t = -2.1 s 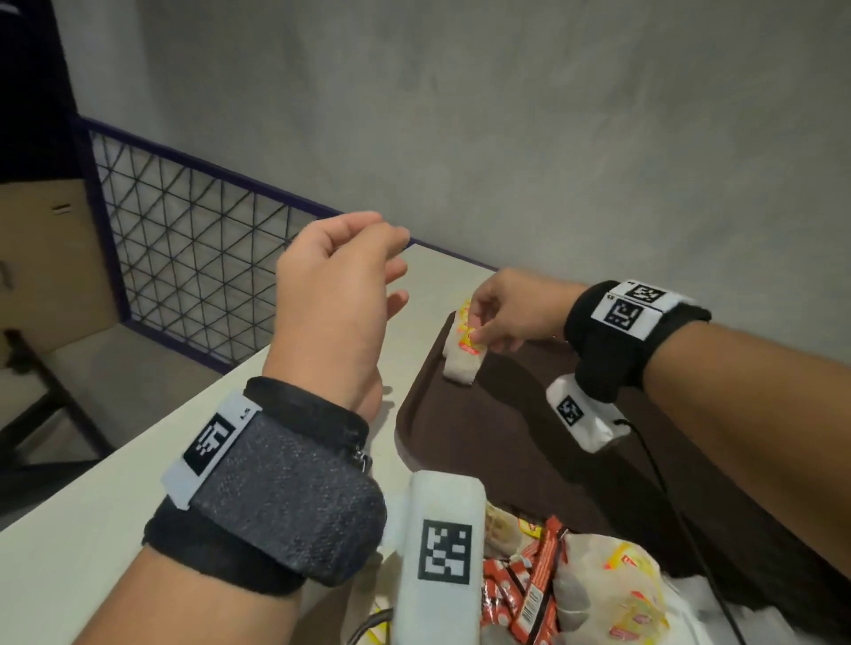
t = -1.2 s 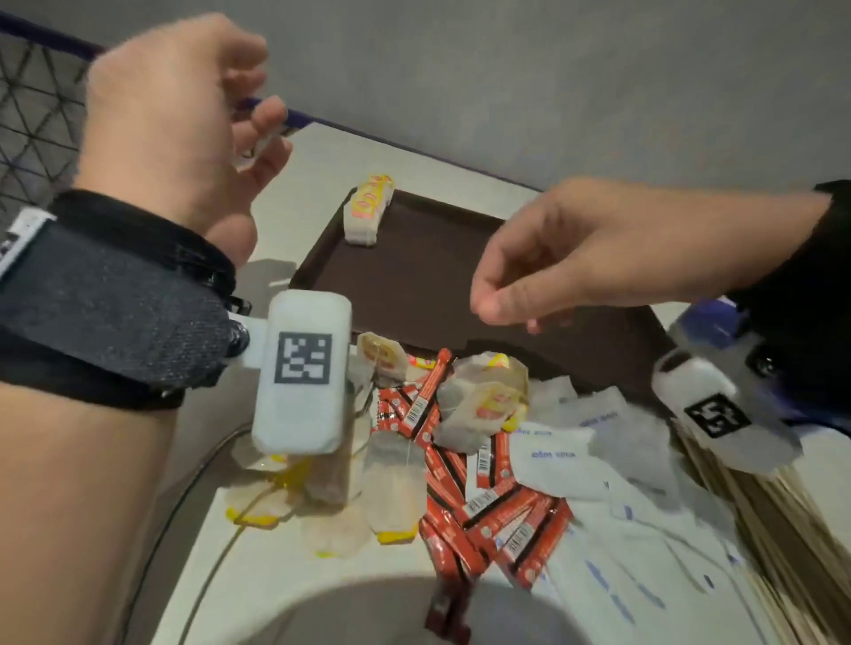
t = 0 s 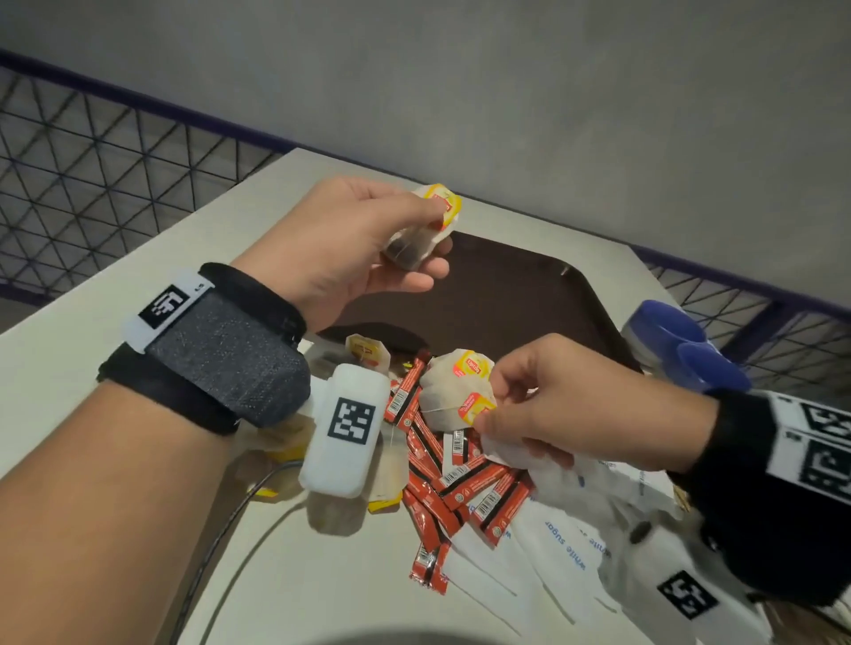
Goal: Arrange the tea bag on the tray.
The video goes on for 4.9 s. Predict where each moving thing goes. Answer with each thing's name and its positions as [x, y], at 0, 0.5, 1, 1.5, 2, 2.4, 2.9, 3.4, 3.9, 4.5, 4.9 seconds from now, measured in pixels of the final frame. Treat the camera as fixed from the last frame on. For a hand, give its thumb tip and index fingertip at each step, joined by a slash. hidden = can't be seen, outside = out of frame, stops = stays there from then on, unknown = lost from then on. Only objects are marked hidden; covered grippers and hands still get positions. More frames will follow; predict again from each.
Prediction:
tea bag with yellow tag: [423, 229] [433, 240] [423, 211] [430, 227] hidden hidden hidden hidden hidden hidden hidden
tea bag with yellow tag: [455, 406] [470, 242] [455, 225] [462, 234] [421, 219] [406, 214] [367, 193] [348, 242] [340, 245] stops
left hand: [442, 205]/[448, 229] [423, 203]/[454, 223] [455, 233]/[454, 207] [470, 248]/[466, 216] [390, 156]/[442, 198] [400, 199]/[427, 197] [369, 168]/[392, 162] [174, 90]/[199, 100] [189, 110]/[210, 116] [201, 114]/[221, 120] [225, 100]/[242, 117]
right hand: [476, 425]/[502, 424] [504, 220]/[501, 226] [477, 219]/[479, 209] [489, 212]/[482, 219] [441, 189]/[446, 198] [412, 190]/[421, 168] [372, 159]/[381, 160] [357, 230]/[354, 227] [336, 238]/[352, 241] [334, 259]/[351, 242] [450, 315]/[469, 323]

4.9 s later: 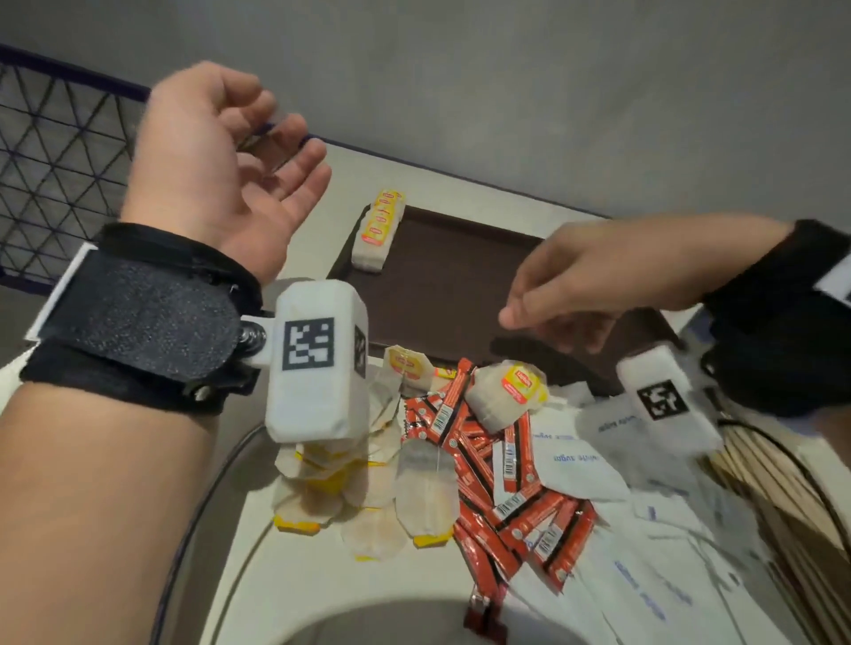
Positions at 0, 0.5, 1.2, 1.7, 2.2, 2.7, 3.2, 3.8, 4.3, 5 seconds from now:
tea bag with yellow tag: [505, 394] [498, 398] [527, 235] [521, 229] [498, 220] [500, 219] [502, 224] [507, 216] [499, 217] [525, 173]
tea bag with yellow tag: hidden [399, 188] [504, 218] [500, 211] [483, 184] [466, 203] [468, 202] [459, 214] [474, 256] [485, 227]
left hand: [255, 91]/[273, 109] [402, 141]/[416, 156] [528, 231]/[535, 243] [523, 225]/[533, 230] [496, 192]/[508, 209] [470, 183]/[494, 201] [479, 200]/[492, 208] [455, 184]/[476, 197] [472, 203]/[497, 210] [476, 195]/[493, 203]
right hand: [500, 324]/[519, 331] [507, 403]/[517, 392] [536, 197]/[535, 162] [539, 189]/[545, 167] [511, 188]/[514, 164] [519, 191]/[517, 156] [511, 199]/[519, 155] [535, 191]/[531, 145] [523, 181]/[524, 135] [576, 138]/[567, 98]

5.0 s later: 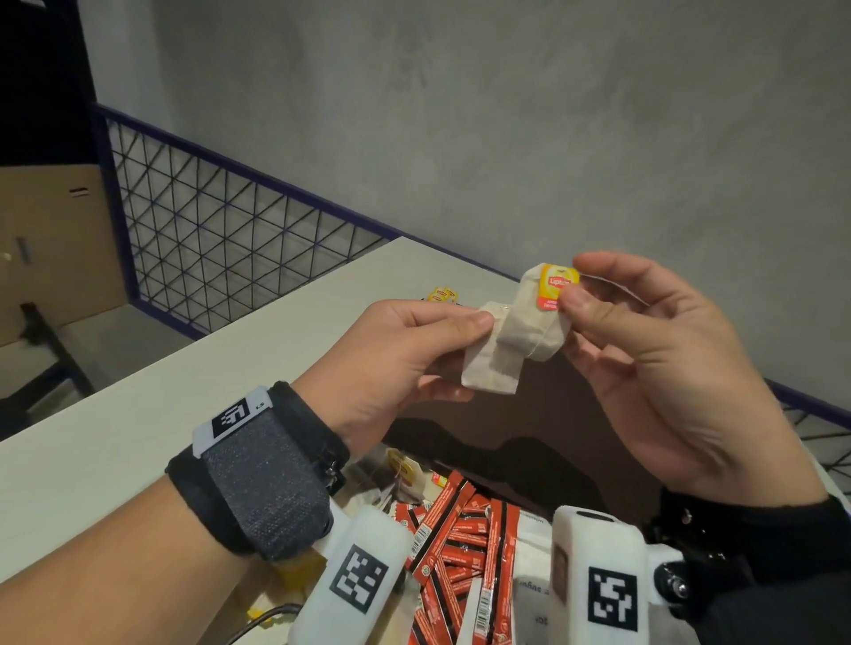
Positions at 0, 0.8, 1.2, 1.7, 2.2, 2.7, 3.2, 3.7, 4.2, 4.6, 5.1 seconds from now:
tea bag with yellow tag: [539, 314] [519, 327] [524, 327] [515, 354] [537, 337] [549, 339] [567, 353] [557, 365] [551, 369] [545, 381] [533, 379]
tea bag with yellow tag: [492, 356] [501, 387] [488, 366] [477, 350] [486, 352] [485, 360] [500, 373] [502, 380] [500, 380] [498, 375] [494, 362]
left hand: [487, 328]/[503, 336] [486, 341]/[506, 351] [471, 333]/[487, 347] [468, 315]/[486, 328] [473, 316]/[492, 327] [477, 326]/[491, 299] [481, 347]/[490, 338] [509, 359]/[508, 354] [507, 358]/[523, 342] [516, 351]/[518, 340] [484, 342]/[505, 332]
right hand: [576, 300]/[576, 263] [550, 304]/[560, 271] [556, 315]/[552, 277] [561, 362]/[545, 342] [576, 330]/[563, 306] [577, 324]/[555, 292] [592, 333]/[574, 295] [577, 338]/[561, 308] [573, 344]/[560, 331] [570, 379]/[548, 363] [582, 387]/[572, 371]

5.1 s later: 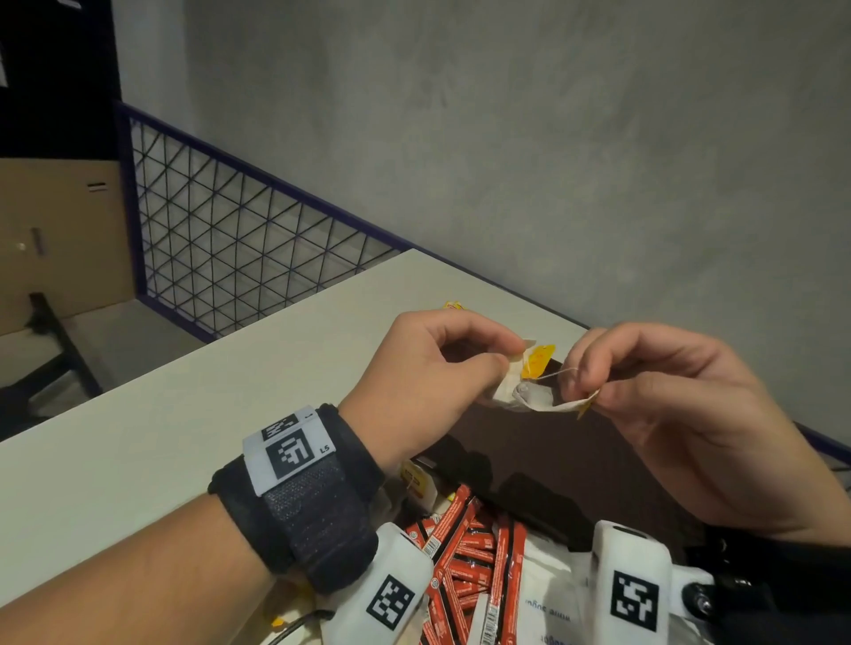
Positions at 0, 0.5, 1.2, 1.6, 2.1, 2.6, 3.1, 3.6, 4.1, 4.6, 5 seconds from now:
tea bag with yellow tag: [553, 400] [581, 390] [593, 384] [609, 384] [598, 461] [602, 453] [560, 471] [559, 461] [572, 453] [584, 438] [580, 448]
tea bag with yellow tag: [511, 380] [500, 377] [511, 401] [492, 381] [507, 385] [489, 353] [474, 305] [506, 360] [494, 358] [500, 366] [493, 373]
left hand: [501, 360]/[523, 352] [498, 367]/[505, 347] [516, 378]/[542, 368] [508, 353]/[514, 347] [513, 362]/[528, 337] [493, 330]/[504, 316] [464, 284]/[478, 276] [506, 333]/[526, 347] [504, 340]/[521, 355] [524, 339]/[525, 356] [497, 351]/[516, 379]
right hand: [601, 410]/[592, 395] [642, 397]/[628, 378] [636, 369]/[635, 354] [656, 367]/[653, 349] [520, 345]/[529, 378] [534, 351]/[538, 381] [492, 385]/[495, 409] [508, 370]/[502, 378] [531, 370]/[534, 371] [556, 343]/[579, 370] [542, 338]/[550, 361]

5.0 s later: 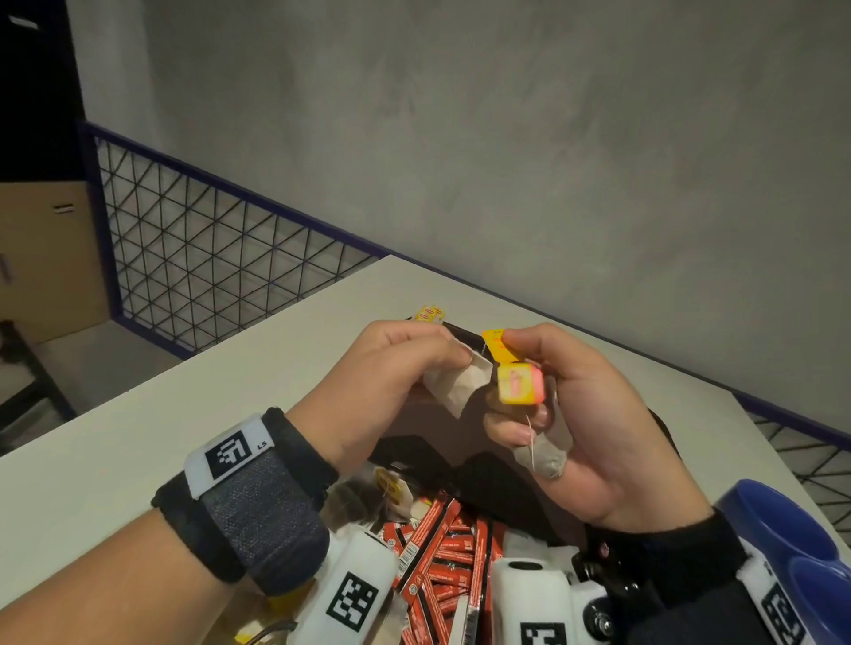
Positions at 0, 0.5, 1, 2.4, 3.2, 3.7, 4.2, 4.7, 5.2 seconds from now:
tea bag with yellow tag: [547, 444] [547, 440] [568, 449] [578, 450] hidden hidden [596, 431] [530, 383] [489, 354]
tea bag with yellow tag: [459, 376] [459, 359] [443, 344] [481, 353] [490, 355] [496, 363] [461, 325] [378, 369] [383, 368]
left hand: [460, 354]/[479, 381] [470, 346]/[462, 367] [461, 340]/[463, 334] [477, 361]/[477, 342] [484, 360]/[488, 346] [483, 365]/[486, 364] [468, 332]/[473, 324] [346, 262]/[334, 242] [346, 266]/[338, 249]
right hand: [505, 338]/[513, 361] [505, 353]/[504, 342] [508, 341]/[494, 336] [506, 336]/[520, 305] [506, 337]/[519, 321] [504, 343]/[508, 327] [490, 296]/[495, 307] [391, 354]/[408, 356] [396, 363]/[404, 361]

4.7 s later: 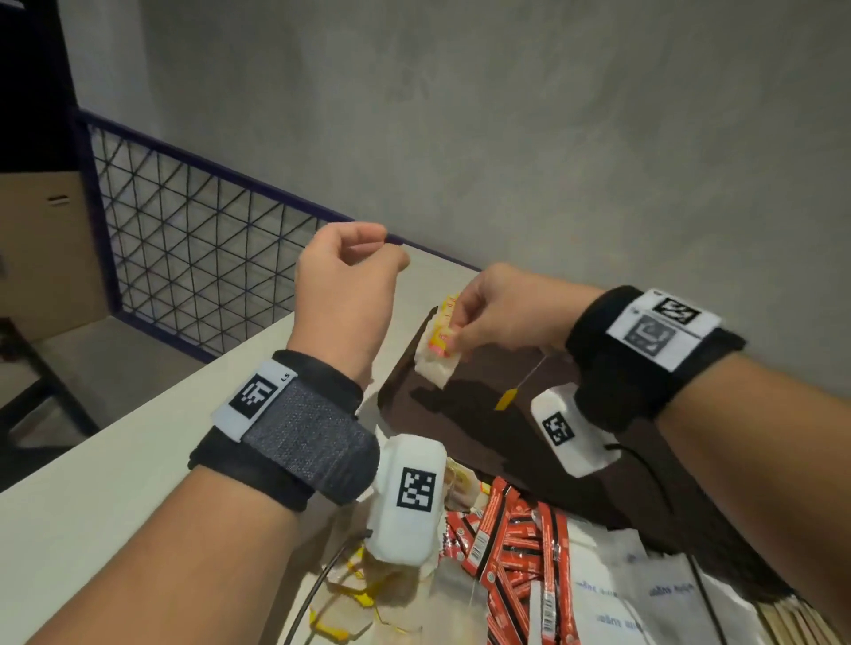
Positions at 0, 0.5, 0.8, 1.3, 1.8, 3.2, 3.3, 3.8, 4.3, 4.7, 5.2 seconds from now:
tea bag with yellow tag: [601, 371] [545, 342] [520, 329] [629, 403] [587, 321] [492, 297] [498, 288] [532, 326] [560, 357] [558, 380] [563, 375]
left hand: [401, 251]/[388, 230] [399, 254]/[390, 237] [468, 280]/[458, 274] [635, 444]/[612, 415] [584, 336]/[580, 330] [516, 297]/[517, 298] [506, 301]/[514, 300] [533, 308]/[557, 334] [562, 353]/[569, 373] [572, 369]/[587, 377] [555, 384]/[562, 346]
right hand: [440, 344]/[456, 346] [433, 353]/[441, 351] [482, 234]/[468, 273] [667, 284]/[596, 309] [604, 391]/[537, 366] [541, 421]/[540, 365] [545, 409]/[544, 379] [596, 365]/[574, 335] [631, 347]/[611, 320] [585, 370]/[577, 333] [590, 366]/[592, 338]

